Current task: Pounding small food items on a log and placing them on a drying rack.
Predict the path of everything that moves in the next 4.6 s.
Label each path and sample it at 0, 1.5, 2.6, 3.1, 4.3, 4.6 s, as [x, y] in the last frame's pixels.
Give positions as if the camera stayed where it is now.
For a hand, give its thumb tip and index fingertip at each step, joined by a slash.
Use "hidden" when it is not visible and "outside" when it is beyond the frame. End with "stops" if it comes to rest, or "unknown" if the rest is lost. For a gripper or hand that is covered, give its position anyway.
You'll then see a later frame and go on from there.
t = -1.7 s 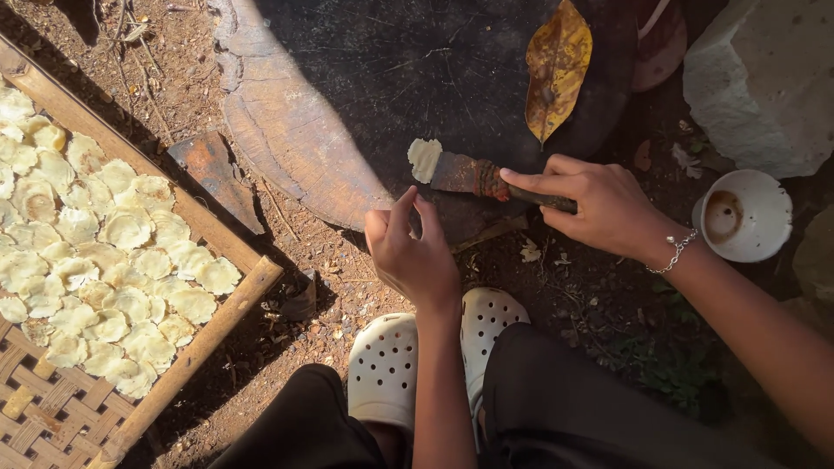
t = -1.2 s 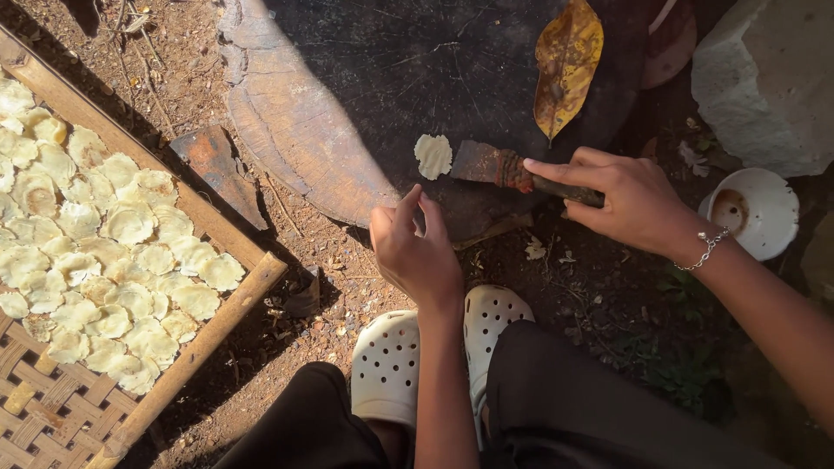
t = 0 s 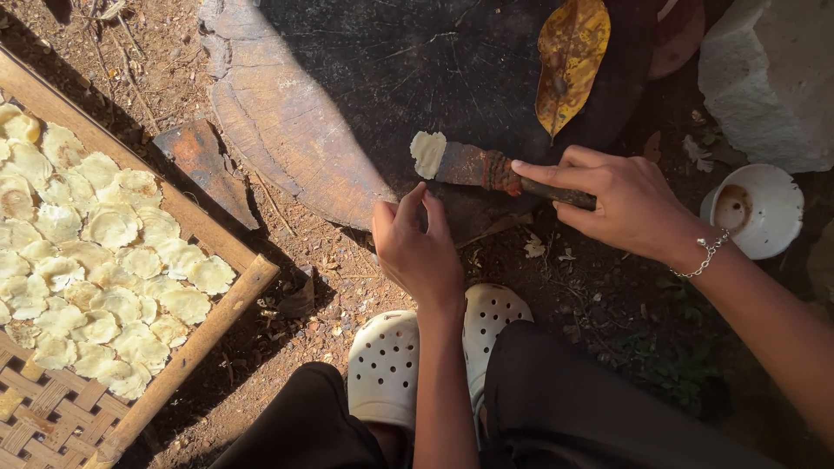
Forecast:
rusty metal scraper with wooden handle: [504, 173] [515, 166] [481, 162] [482, 157] [506, 131] [506, 131]
left hand: [428, 195]/[421, 185] [424, 193]/[419, 183] [425, 192]/[419, 182] [426, 192]/[420, 182] [401, 185]/[391, 175] [427, 169]/[412, 153]
right hand: [558, 207]/[513, 166] [566, 203]/[518, 161] [532, 193]/[483, 158] [531, 192]/[488, 153] [431, 175]/[436, 166] [454, 133]/[454, 120]

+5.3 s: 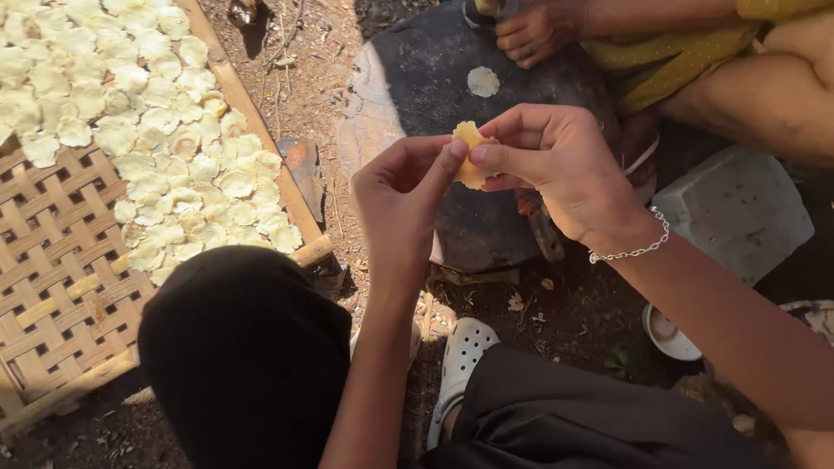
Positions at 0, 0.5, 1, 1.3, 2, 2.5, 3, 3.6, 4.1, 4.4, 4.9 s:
flat pale yellow chip: [470, 154] [283, 162] [212, 273] [163, 254] [83, 176] [78, 162] stops
left hand: [458, 148]/[456, 145] [210, 174]/[234, 157] [175, 281]/[175, 276] [124, 265]/[124, 259] [43, 174]/[42, 176] [158, 168]/[116, 136] [398, 172]/[389, 134] [464, 190]/[467, 146] [439, 165]/[442, 100] [445, 162]/[457, 93] [426, 180]/[431, 112]
right hand: [479, 148]/[471, 145] [260, 152]/[262, 142] [214, 263]/[212, 257] [162, 247]/[165, 241] [74, 163]/[79, 160] [164, 166]/[158, 120] [401, 174]/[432, 140] [460, 187]/[481, 135] [445, 168]/[479, 113] [459, 165]/[475, 96] [437, 157]/[481, 100]

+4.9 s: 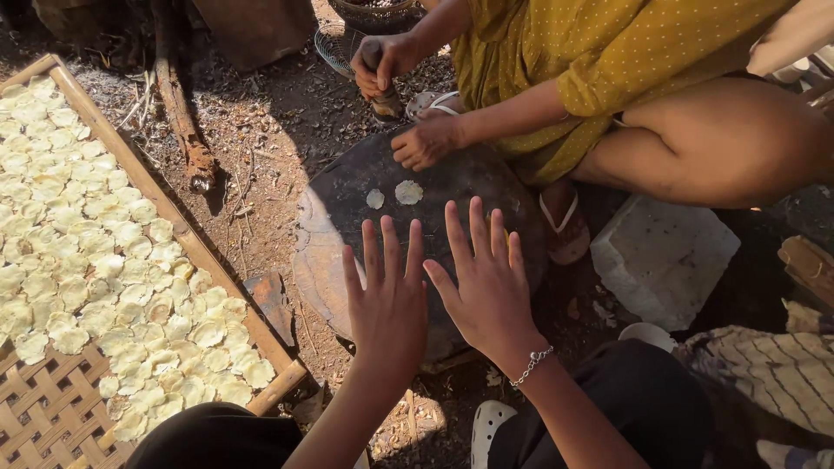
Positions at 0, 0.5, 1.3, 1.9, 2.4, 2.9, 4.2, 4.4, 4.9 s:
left hand: [422, 285]/[413, 225] [399, 304]/[400, 250] [454, 303]/[470, 240] [441, 263]/[454, 230] [426, 266]/[409, 207] [425, 251]/[391, 199] [431, 271]/[407, 225] [416, 275]/[391, 237] [450, 299]/[418, 264]
right hand: [428, 265]/[456, 205] [475, 257]/[471, 237] [455, 296]/[451, 288] [431, 275]/[430, 265] [428, 297]/[427, 252] [431, 255]/[456, 193] [435, 274]/[443, 225] [421, 278]/[428, 235] [458, 306]/[459, 260]

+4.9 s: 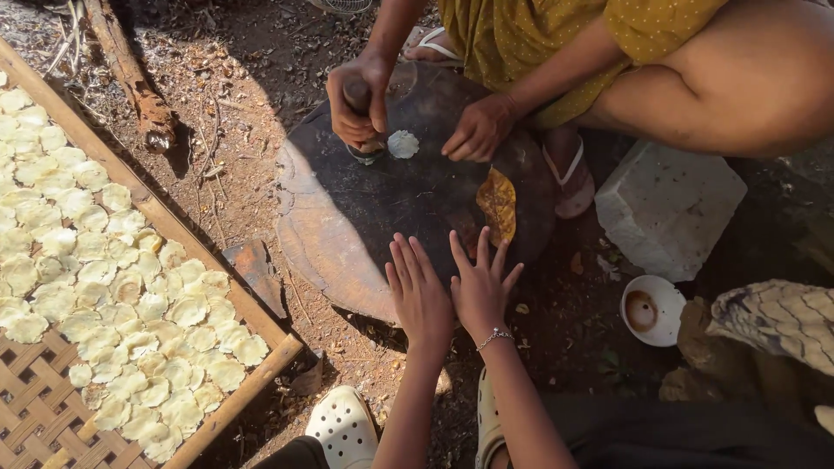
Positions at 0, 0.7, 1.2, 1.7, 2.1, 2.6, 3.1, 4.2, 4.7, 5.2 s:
rusty metal scraper with wooden handle: hidden [407, 218] [405, 208] [396, 195] [396, 183] stops
left hand: [443, 273]/[407, 238] [391, 241]/[361, 207] [399, 233]/[383, 202] [391, 211]/[359, 182] [386, 203]/[360, 182] [389, 195]/[375, 200] [384, 191]/[370, 198] [381, 191]/[368, 197] [370, 193]/[364, 189] [373, 193]/[361, 187]
right hand: [451, 279]/[451, 231] [409, 240]/[417, 212] [404, 234]/[399, 207] [397, 210]/[406, 186] [398, 200]/[406, 179] [397, 196]/[403, 180] [393, 194]/[401, 188] stops

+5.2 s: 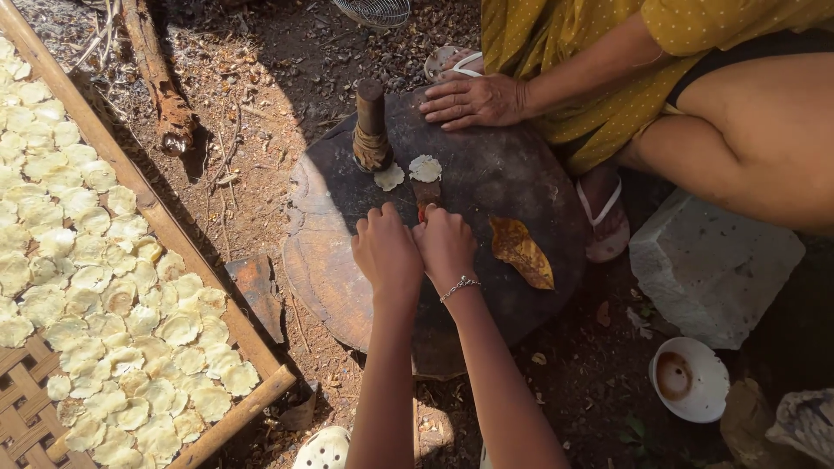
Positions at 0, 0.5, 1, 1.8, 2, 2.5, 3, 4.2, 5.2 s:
rusty metal scraper with wooden handle: [429, 210] [429, 197] [426, 191] [426, 195] [431, 240] [487, 274] [486, 266] [499, 260] [499, 260]
flat pale yellow chip: [425, 168] [425, 168] [425, 168] [416, 173] [407, 220] [441, 290] [440, 262] [442, 289] [303, 360]
left hand: [403, 225]/[391, 217] [400, 223]/[392, 222] [404, 224]/[394, 218] [405, 261]/[397, 245] [395, 277]/[387, 265] [392, 316]/[387, 300] [418, 297]/[412, 277] [438, 288]/[440, 283] [282, 346]/[283, 321]
right hand: [419, 225]/[426, 221] [420, 212]/[425, 209] [417, 210]/[423, 207] [421, 229]/[432, 199] [437, 274]/[450, 240] [502, 329]/[497, 297] [505, 322]/[494, 290] [466, 280]/[461, 283] [353, 294]/[361, 302]

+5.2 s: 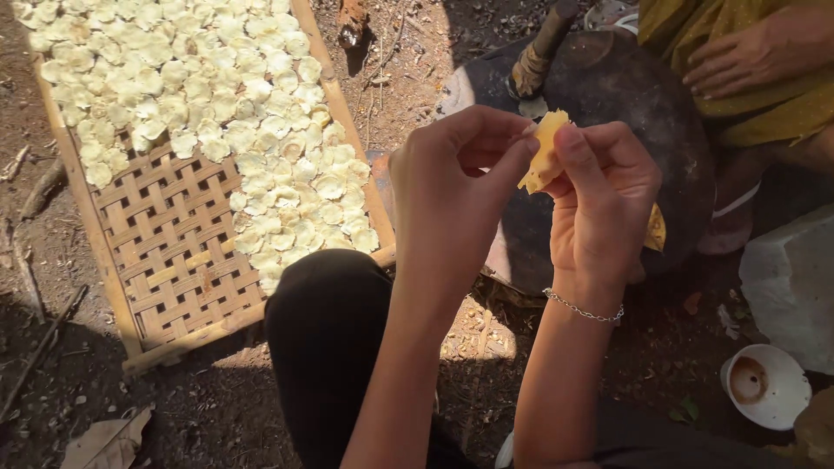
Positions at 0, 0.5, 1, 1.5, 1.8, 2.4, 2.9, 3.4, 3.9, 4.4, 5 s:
rusty metal scraper with wooden handle: [606, 231] [606, 231] [606, 231] [606, 231] [606, 231] [606, 231] [561, 221] [511, 156] [496, 140] [498, 138] [489, 131]
flat pale yellow chip: [545, 150] [303, 170] [167, 194] [98, 121] [63, 119] hidden hidden hidden hidden hidden hidden
left hand: [526, 139]/[522, 127] [294, 168]/[298, 158] [154, 199]/[167, 195] [88, 122]/[89, 122] [61, 130]/[55, 123] [428, 150]/[431, 106] [517, 230]/[527, 182] [473, 189]/[463, 136] [468, 187]/[454, 130] [464, 187]/[448, 127] outside
right hand: [574, 131]/[571, 144] [339, 152]/[334, 151] [201, 186]/[204, 179] [108, 109]/[111, 106] [133, 109]/[135, 107] [438, 164]/[459, 137] [541, 234]/[568, 221] [486, 161]/[511, 143] [471, 141]/[494, 126] [471, 138]/[497, 129] [469, 134]/[495, 126]

